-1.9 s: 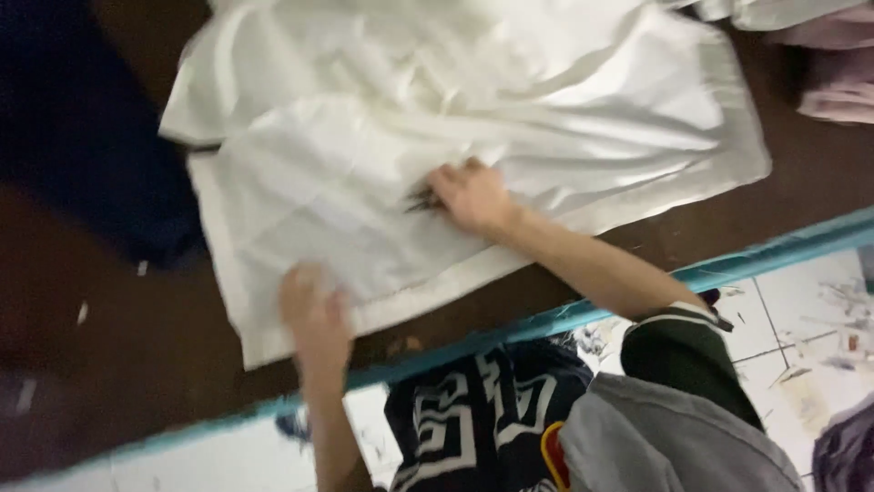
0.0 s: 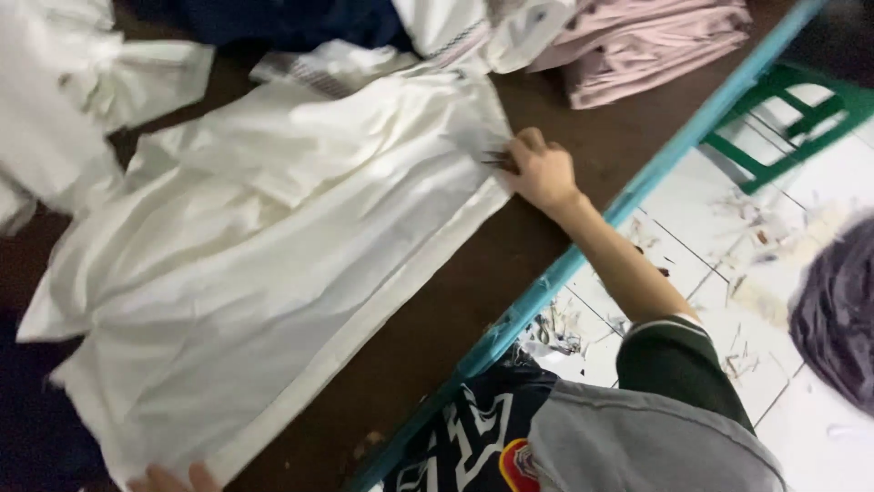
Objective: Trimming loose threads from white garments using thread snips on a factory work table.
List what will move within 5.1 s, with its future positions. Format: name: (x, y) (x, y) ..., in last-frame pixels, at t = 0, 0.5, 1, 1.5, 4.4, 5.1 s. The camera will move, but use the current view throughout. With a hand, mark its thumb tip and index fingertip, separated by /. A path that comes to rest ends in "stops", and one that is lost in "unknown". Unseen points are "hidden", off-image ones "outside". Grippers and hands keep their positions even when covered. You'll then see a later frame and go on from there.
white shirt with patterned trim: (280, 246) (283, 233) (285, 243) (297, 223) (214, 286) (283, 234)
metal thread snips: (503, 161) (507, 158) (537, 161) (524, 137) hidden (363, 390)
right hand: (504, 173)/(507, 149) (504, 172)/(508, 147) (532, 162)/(522, 154) (512, 143)/(530, 130) unknown

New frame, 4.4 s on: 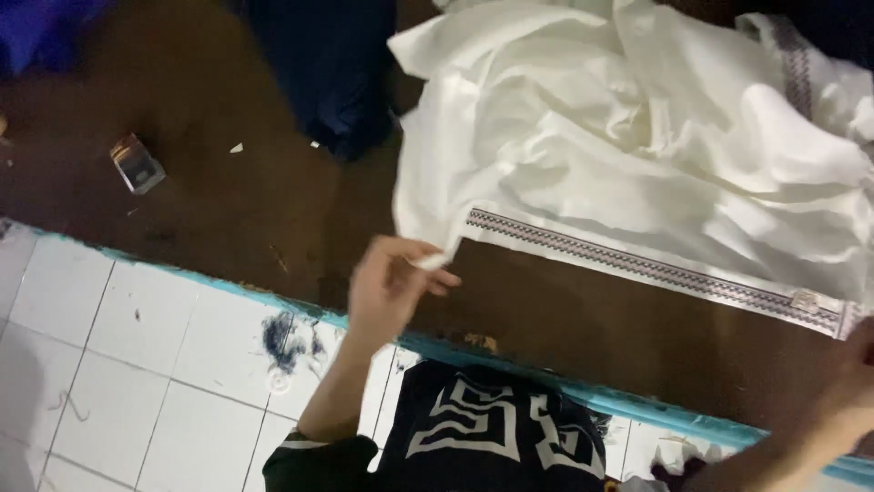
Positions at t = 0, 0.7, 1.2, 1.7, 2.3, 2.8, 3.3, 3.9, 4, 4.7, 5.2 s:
white shirt with patterned trim: (635, 150) (718, 174) (704, 170) (692, 171) (681, 168) (680, 163) (707, 151) (679, 168) (680, 175) (697, 184) (688, 154)
metal thread snips: hidden (589, 329) (582, 327) (591, 332) (551, 310) (555, 309) (569, 306) (579, 351) (600, 353) (553, 346) (556, 323)
left hand: (430, 268)/(425, 259) (562, 320)/(566, 324) (545, 320)/(545, 325) (540, 314)/(530, 313) (521, 298)/(515, 298) (524, 300)/(518, 298) (522, 305)/(532, 299) (535, 338)/(538, 333) (537, 336)/(535, 334) (530, 329)/(536, 324) (538, 306)/(543, 304)

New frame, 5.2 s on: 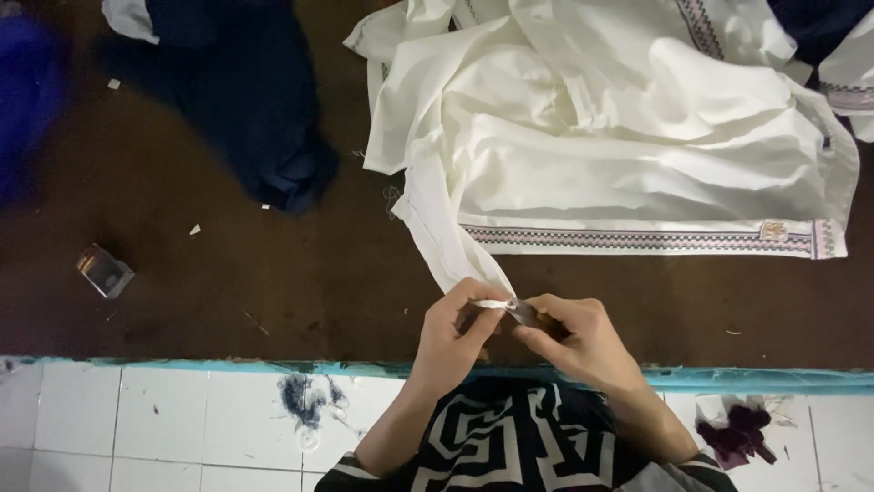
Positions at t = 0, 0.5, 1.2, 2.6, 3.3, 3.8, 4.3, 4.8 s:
white shirt with patterned trim: (601, 123) (595, 116) (596, 125) (585, 167) (581, 158) (578, 157) (587, 160) (575, 166)
metal thread snips: (530, 316) (545, 323) hidden (718, 267) (718, 241) (719, 233) (716, 228) (694, 235)
left hand: (503, 305)/(508, 301) (518, 332)/(523, 327) (459, 328)/(474, 339) (363, 266)/(366, 260) (353, 233)/(350, 236) (356, 232)/(347, 238) (585, 272)/(597, 268) (605, 245)/(600, 245)
right hand: (518, 328)/(520, 320) (521, 344)/(521, 305) (551, 349)/(544, 319) (691, 275)/(697, 259) (707, 241)/(715, 247) (704, 236)/(725, 256) (699, 231)/(727, 256) (674, 246)/(706, 219)

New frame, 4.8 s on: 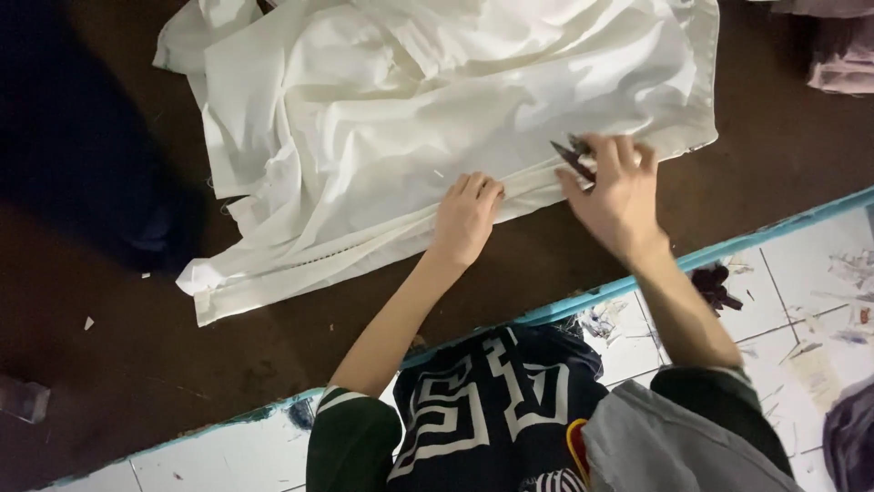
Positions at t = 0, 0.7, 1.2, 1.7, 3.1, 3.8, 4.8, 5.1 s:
white shirt with patterned trim: (444, 123) (439, 127) (436, 124) (439, 122) (454, 118) (478, 123) (200, 107) (359, 102)
metal thread snips: (575, 159) (534, 207) (503, 222) (485, 223) hidden (476, 335) (616, 185) (671, 126)
left hand: (502, 193)/(498, 195) (501, 194)/(495, 196) (475, 180)/(477, 185) (465, 176)/(469, 181) (495, 316)/(504, 302) (287, 126)/(272, 139) outside (280, 269)/(291, 289)
right hand: (562, 174)/(580, 139) (532, 215)/(549, 215) (500, 236)/(515, 233) (481, 232)/(499, 234) (489, 352)/(485, 319) (474, 332)/(469, 324) outside (657, 123)/(660, 124)

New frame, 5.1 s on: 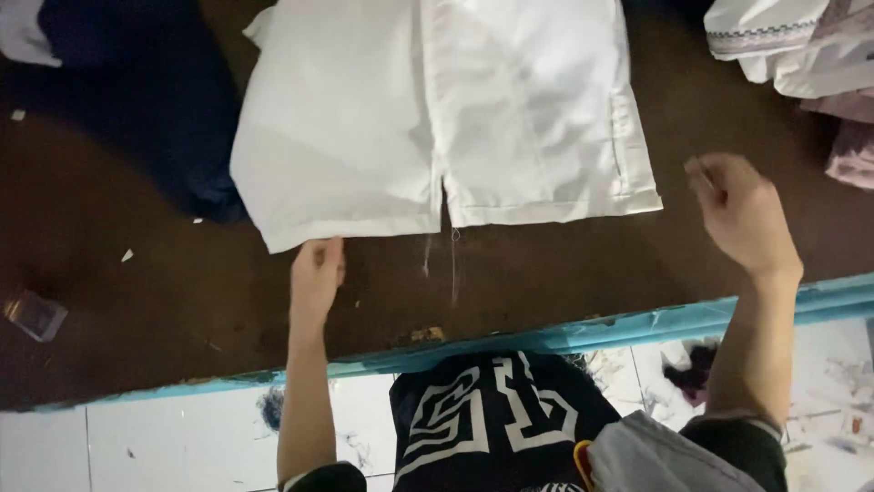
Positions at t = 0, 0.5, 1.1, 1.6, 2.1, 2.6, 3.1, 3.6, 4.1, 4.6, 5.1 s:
white shirt with patterned trim: (437, 109) (441, 145) stops
metal thread snips: (707, 178) (617, 245) (523, 247) (477, 262) (468, 265) (470, 260) (469, 249) (495, 213) (529, 165) (524, 168) (519, 174)
left hand: (336, 237)/(339, 259) (469, 235)/(442, 223) (441, 268)/(441, 270) (439, 262)/(442, 258) (440, 264)/(442, 259) (440, 264)/(442, 263) (441, 264)/(441, 264) (560, 329)/(552, 326) (489, 213)/(482, 180) (406, 182)/(411, 188) (474, 205)/(479, 192)
right hand: (696, 172)/(697, 175) (598, 247)/(600, 229) (521, 263)/(525, 237) (481, 276)/(487, 262) (477, 279)/(482, 266) (466, 271)/(476, 265) (471, 264)/(480, 249) (489, 229)/(503, 218) (522, 170)/(519, 179) (520, 175)/(517, 182) (514, 184)/(515, 184)

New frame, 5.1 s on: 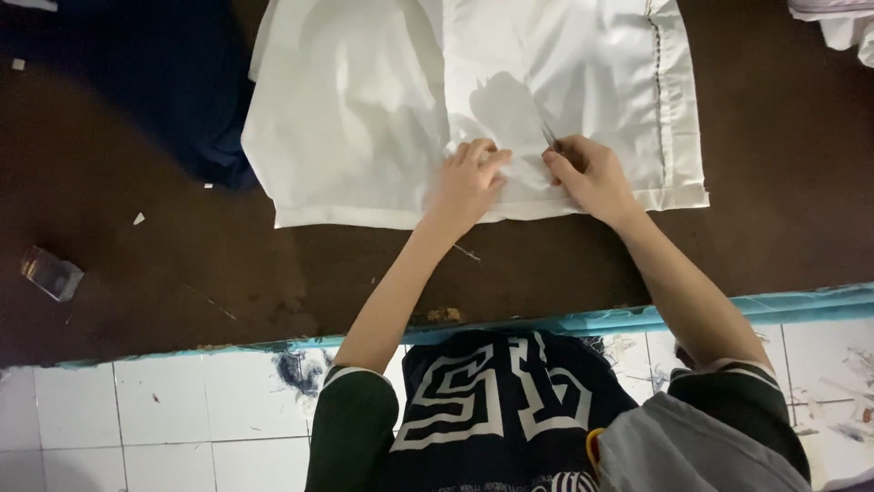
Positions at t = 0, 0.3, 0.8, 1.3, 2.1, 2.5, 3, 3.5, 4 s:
metal thread snips: (554, 144) (557, 152) (538, 169) (524, 195) (552, 141) (531, 127) (483, 60) (517, 121) (512, 129)
left hand: (500, 176)/(508, 162) (489, 161)/(490, 163) (487, 176)/(478, 164) (472, 186)/(470, 189) (475, 113)/(465, 119) (447, 118)/(447, 133) (566, 267)/(580, 268) (456, 154)/(441, 154) (434, 161)/(437, 168)
right hand: (548, 155)/(549, 155) (546, 159)/(548, 156) (529, 183)/(542, 165) (517, 210)/(528, 192) (539, 150)/(552, 142) (521, 139)/(538, 126) (478, 74)/(499, 59) (503, 130)/(520, 118) (501, 140)/(513, 121)

